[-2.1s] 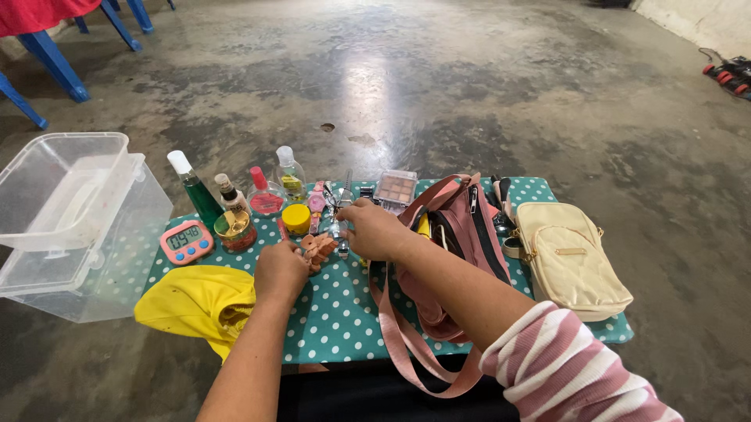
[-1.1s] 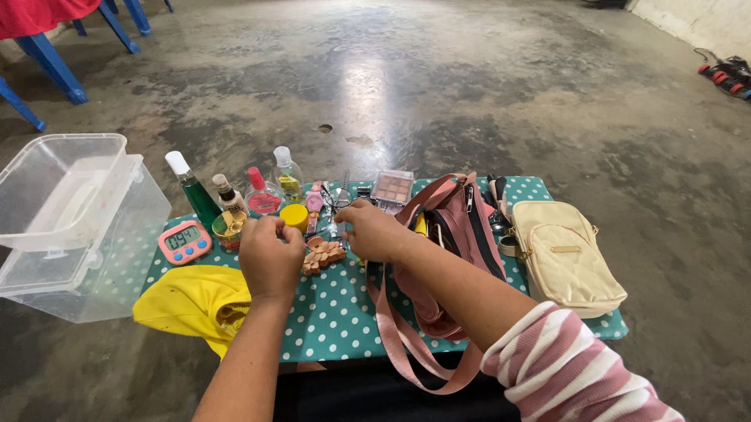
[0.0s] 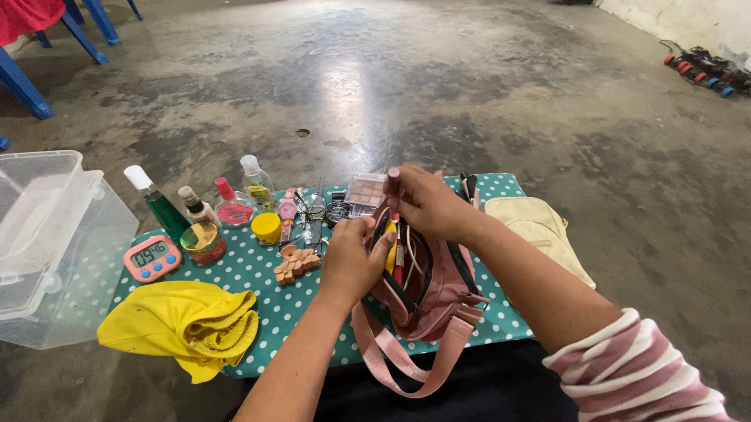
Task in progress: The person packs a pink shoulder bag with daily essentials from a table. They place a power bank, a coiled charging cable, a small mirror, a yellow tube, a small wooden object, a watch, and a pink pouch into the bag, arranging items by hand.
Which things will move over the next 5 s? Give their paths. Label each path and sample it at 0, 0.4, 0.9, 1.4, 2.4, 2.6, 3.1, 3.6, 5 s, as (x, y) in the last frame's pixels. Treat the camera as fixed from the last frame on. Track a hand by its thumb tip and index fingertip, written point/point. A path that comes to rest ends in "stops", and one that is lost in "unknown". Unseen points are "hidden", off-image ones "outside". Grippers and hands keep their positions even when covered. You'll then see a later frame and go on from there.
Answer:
slim pink lip gloss tube: (393, 195) hidden hidden hidden (420, 234) (422, 235) (416, 222) (407, 210) hidden
left hand: (388, 238)/(371, 227) (368, 236)/(366, 223) (369, 236)/(366, 224) (379, 236)/(374, 228) (387, 233)/(382, 233) stops
right hand: (392, 203)/(391, 193) (405, 243)/(386, 241) (409, 262)/(408, 252) (401, 262)/(403, 251) (426, 226)/(433, 171) (429, 222)/(431, 183) (412, 222)/(412, 202) (406, 185)/(409, 161) (408, 225)/(409, 222)

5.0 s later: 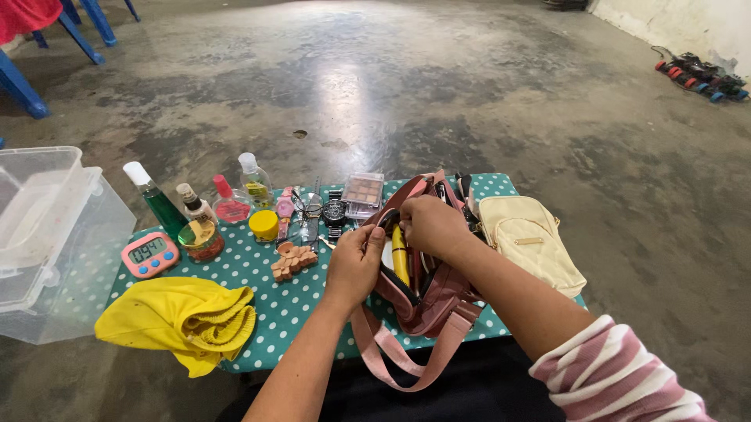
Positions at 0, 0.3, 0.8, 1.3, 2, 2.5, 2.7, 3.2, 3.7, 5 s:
pink shoulder bag: (425, 267) (425, 258) (425, 258) (425, 258) (425, 258) (429, 257) (429, 256) (429, 255) (429, 255) (440, 260)
bunch of keys with yellow-green cord: (329, 244) (329, 244) (329, 244) (342, 252) (329, 249) (318, 247) (316, 241) (315, 214) (348, 186) (464, 170)
left hand: (380, 230)/(376, 229) (353, 238)/(345, 225) (313, 250)/(297, 224) (336, 258)/(344, 247) (325, 256)/(331, 253) (309, 239)/(313, 231) (306, 241)/(310, 233) (305, 216)/(309, 208) (351, 209)/(350, 207) (435, 216)/(427, 199)
right hand: (405, 225)/(406, 222) (383, 223)/(380, 196) (338, 223)/(336, 188) (350, 238)/(344, 221) (357, 230)/(348, 221) (357, 228)/(350, 225) (363, 231)/(353, 225) (346, 217)/(344, 207) (349, 188)/(342, 199) (430, 179)/(436, 182)

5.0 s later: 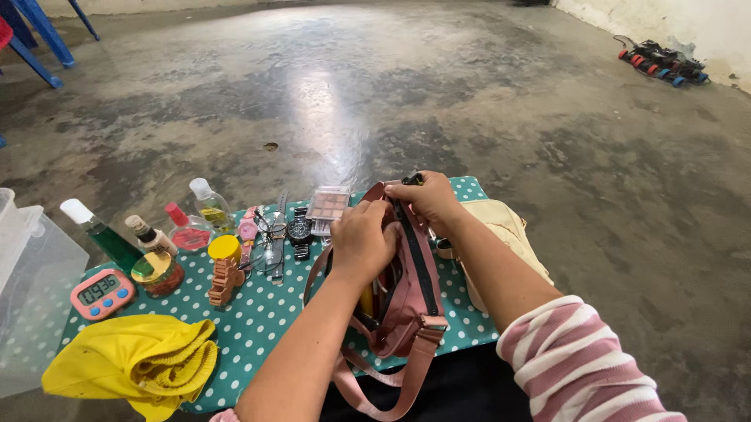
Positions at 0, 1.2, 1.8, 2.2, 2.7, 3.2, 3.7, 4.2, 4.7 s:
pink shoulder bag: (402, 272) (400, 272) (387, 274) (382, 271) stops
bunch of keys with yellow-green cord: (412, 181) (415, 181) (405, 195) (405, 196) (413, 199) (422, 180) (382, 207) hidden hidden
left hand: (396, 226)/(387, 208) (394, 256)/(405, 255) (393, 257)/(394, 262) (387, 231)/(394, 235) (348, 242)/(351, 247) (352, 248)/(357, 247) (356, 251)/(361, 248) (359, 255)/(364, 251) (361, 257)/(369, 247)
right hand: (389, 187)/(397, 189) (390, 178)/(403, 191) (385, 203)/(394, 205) (385, 203)/(389, 203) (399, 207)/(408, 199) (398, 176)/(407, 173) (376, 210)/(374, 201) (391, 228)/(391, 219) (395, 237)/(390, 225)

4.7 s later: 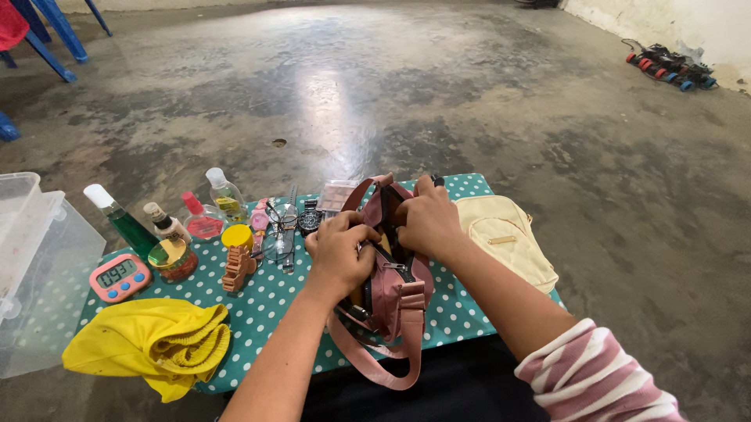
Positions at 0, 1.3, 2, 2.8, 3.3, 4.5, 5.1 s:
coral pink wallet pouch: (415, 207) (415, 207) (405, 197) (391, 169) (361, 197) (380, 214) (393, 235)
left hand: (369, 250)/(377, 240) (373, 224)/(377, 190) (380, 217)/(373, 194) (387, 200)/(327, 137) (354, 188)/(327, 161) (385, 221)/(358, 216) (386, 259)/(385, 255)
right hand: (402, 232)/(397, 220) (425, 195)/(426, 185) (398, 224)/(408, 191) (426, 167)/(403, 157) (402, 180)/(398, 175) (390, 216)/(388, 194) (399, 215)/(394, 196)

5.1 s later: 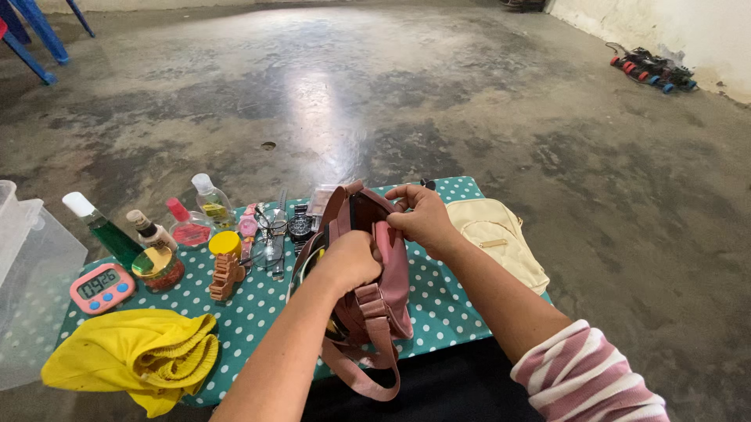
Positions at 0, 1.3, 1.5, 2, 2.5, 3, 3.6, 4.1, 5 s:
pink shoulder bag: (368, 267) (372, 269) (371, 269) (371, 266) (379, 262) (394, 254) (390, 251) (390, 248) (388, 257)
black sunglasses: (428, 188) (428, 188) (428, 188) (428, 188) (428, 188) (428, 188) (425, 194) (425, 196) (374, 190)
left hand: (377, 264)/(376, 260) (368, 256)/(382, 253) (361, 242)/(360, 221) (363, 251)/(337, 204) (353, 233)/(347, 205) (355, 233)/(355, 201) (360, 220)/(347, 200) (334, 232)/(329, 215) (358, 202)/(357, 193)
right hand: (389, 220)/(384, 201) (391, 214)/(385, 202) (394, 215)/(389, 202) (371, 254)/(386, 199) (393, 241)/(389, 224) (417, 224)/(414, 212) (425, 194)/(427, 187) (429, 214)/(430, 212) (391, 193)/(391, 187)

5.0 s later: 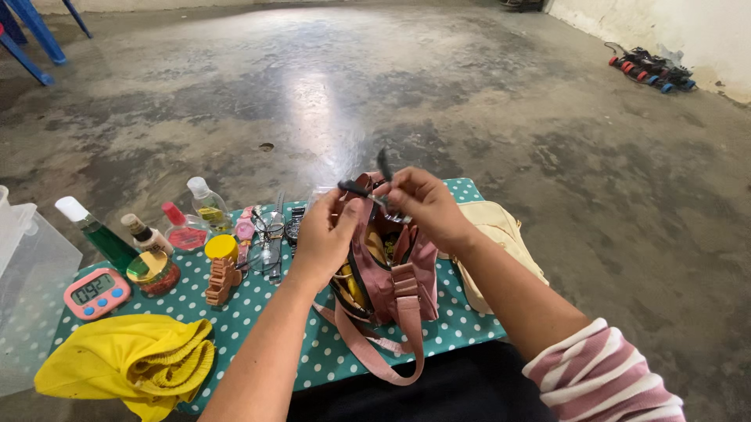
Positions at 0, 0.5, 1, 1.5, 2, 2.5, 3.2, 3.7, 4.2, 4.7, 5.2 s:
black sunglasses: (379, 191) (362, 202) (386, 206) hidden hidden hidden (391, 243) stops
left hand: (360, 203)/(359, 194) (383, 211)/(342, 173) (386, 228)/(376, 192) (394, 235)/(402, 226) (386, 244)/(403, 234) (373, 258)/(401, 229) (368, 250)/(362, 225) (360, 250)/(356, 227) (357, 243)/(350, 222) (347, 233)/(342, 211) (348, 235)/(344, 214)
right hand: (393, 193)/(394, 187) (380, 222)/(369, 209) (402, 209)/(400, 195) (407, 210)/(399, 196) (413, 210)/(403, 195) (402, 211)/(401, 197) (392, 220)/(398, 198) (404, 215)/(395, 205) (425, 196)/(425, 190) (415, 220)/(428, 196) (417, 222)/(432, 199)

